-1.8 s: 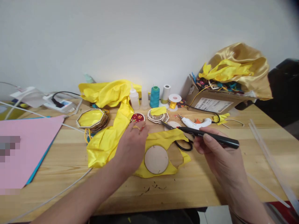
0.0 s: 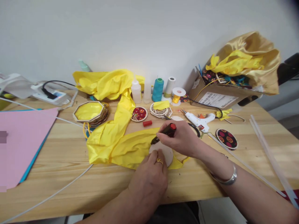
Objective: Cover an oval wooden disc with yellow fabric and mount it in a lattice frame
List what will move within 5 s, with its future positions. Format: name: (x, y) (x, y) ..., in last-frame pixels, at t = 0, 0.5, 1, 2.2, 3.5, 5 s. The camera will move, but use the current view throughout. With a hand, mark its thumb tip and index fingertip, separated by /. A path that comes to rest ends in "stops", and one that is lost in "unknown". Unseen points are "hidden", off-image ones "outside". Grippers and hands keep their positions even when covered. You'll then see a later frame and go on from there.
black marker pen: (164, 133) (164, 132) (171, 129) (191, 147) (155, 143) (221, 141)
left hand: (158, 165)/(163, 157) (158, 165)/(163, 156) (158, 165)/(164, 155) (158, 166)/(163, 155) (191, 193)/(178, 179) (161, 150)/(155, 153)
right hand: (160, 135)/(160, 136) (159, 133)/(159, 135) (166, 130)/(167, 133) (183, 147)/(182, 149) (153, 149)/(154, 152) (208, 136)/(209, 141)

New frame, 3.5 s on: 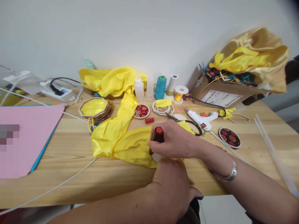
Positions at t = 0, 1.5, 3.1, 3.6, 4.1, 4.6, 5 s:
black marker pen: (157, 138) (223, 137) (181, 188) (198, 164) (197, 162) (199, 153) (185, 165)
left hand: (192, 189)/(178, 175) (163, 145)/(157, 149) unknown
right hand: (154, 144)/(155, 147) (209, 132)/(211, 137) (177, 188)/(174, 182) (192, 161)/(192, 164) (191, 159)/(191, 162) (194, 151)/(193, 153) (179, 163)/(178, 163)

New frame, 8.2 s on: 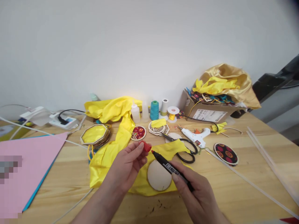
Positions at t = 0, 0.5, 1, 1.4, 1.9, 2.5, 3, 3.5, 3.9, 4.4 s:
black marker pen: (173, 170) (176, 168) (175, 173) (174, 172) (187, 133) (189, 123) (187, 127) stops
red marker cap: (146, 147) (145, 147) (153, 156) (157, 165) (173, 127) (180, 121) (177, 124) stops
left hand: (146, 144)/(145, 145) (147, 147)/(144, 144) (150, 156)/(156, 151) (152, 167)/(162, 161) (155, 159)/(155, 141) (146, 155)/(150, 146) (144, 153)/(149, 146) (142, 185)/(152, 181) (154, 183)/(158, 180) (149, 177)/(158, 177)
right hand: (174, 177)/(167, 161) (176, 174)/(169, 159) (176, 180)/(167, 164) (178, 178)/(169, 173) (191, 137)/(186, 135) (193, 124)/(191, 122) (191, 125)/(189, 123) (194, 163)/(193, 169) (167, 181)/(162, 175) (164, 182)/(163, 180)

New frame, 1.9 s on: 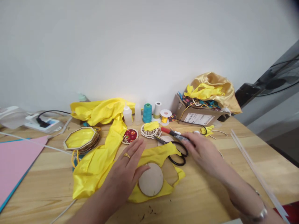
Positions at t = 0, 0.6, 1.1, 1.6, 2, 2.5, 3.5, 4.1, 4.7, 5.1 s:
black marker pen: (178, 136) (181, 126) (179, 129) stops
red marker cap: (165, 130) (172, 124) (170, 127) stops
black-handled scissors: (171, 147) (171, 147) (171, 147) (171, 147) (171, 147) (171, 147) (177, 143) (202, 174) (205, 177) (205, 177)
left hand: (146, 163)/(147, 145) (138, 159)/(142, 150) (136, 157)/(141, 150) (133, 192)/(143, 187) (145, 189)/(150, 185) (141, 183)/(149, 183) (142, 188)/(151, 187) (139, 189)/(150, 185) (141, 191)/(150, 184) (131, 170)/(135, 160)
right hand: (183, 141)/(178, 138) (184, 127)/(183, 125) (183, 128)/(181, 127) (184, 166)/(184, 172) (159, 185)/(154, 179) (156, 187)/(154, 185) (191, 148)/(185, 145) (205, 181)/(207, 182) (170, 192)/(153, 180) (163, 192)/(151, 182)

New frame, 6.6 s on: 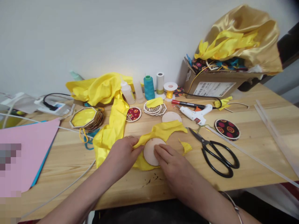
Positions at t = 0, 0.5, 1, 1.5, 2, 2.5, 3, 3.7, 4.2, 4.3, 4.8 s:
long yellow satin fabric with cutouts: (141, 141) (144, 140) (132, 146) (129, 147) stops
left hand: (142, 145)/(142, 150) (148, 141)/(145, 140) (127, 165)/(122, 172) (145, 159)/(140, 174) (146, 160)/(142, 170) (145, 161)/(141, 173) (145, 158)/(141, 165) (145, 160)/(141, 166) (135, 162)/(137, 164) (135, 164)/(138, 164) (141, 156)/(143, 160)
right hand: (164, 164)/(153, 154) (155, 168)/(151, 155) (155, 168)/(153, 156) (149, 184)/(152, 153) (146, 174)/(152, 154) (149, 169)/(151, 154) (149, 167)/(151, 155) (150, 167)/(150, 156) (149, 174)/(152, 152) (149, 175)/(153, 153) (148, 170)/(150, 153)

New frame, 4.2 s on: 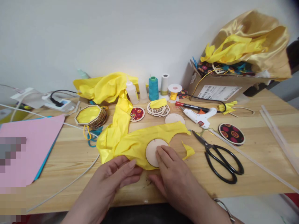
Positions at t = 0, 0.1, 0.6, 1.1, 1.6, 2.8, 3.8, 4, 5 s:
left hand: (138, 162)/(139, 163) (138, 163)/(140, 163) (144, 156)/(145, 160) (144, 159)/(146, 159) (145, 160)/(144, 164) (142, 161)/(131, 173) (155, 154)/(159, 143) (157, 151)/(159, 144) (153, 153)/(150, 141)
right hand: (151, 174)/(155, 153) (150, 175)/(155, 154) (150, 170)/(152, 154) (151, 168)/(153, 152) (155, 167)/(153, 153) (157, 166)/(155, 159) (158, 165)/(153, 155) (159, 167)/(153, 155) (151, 179)/(149, 158)

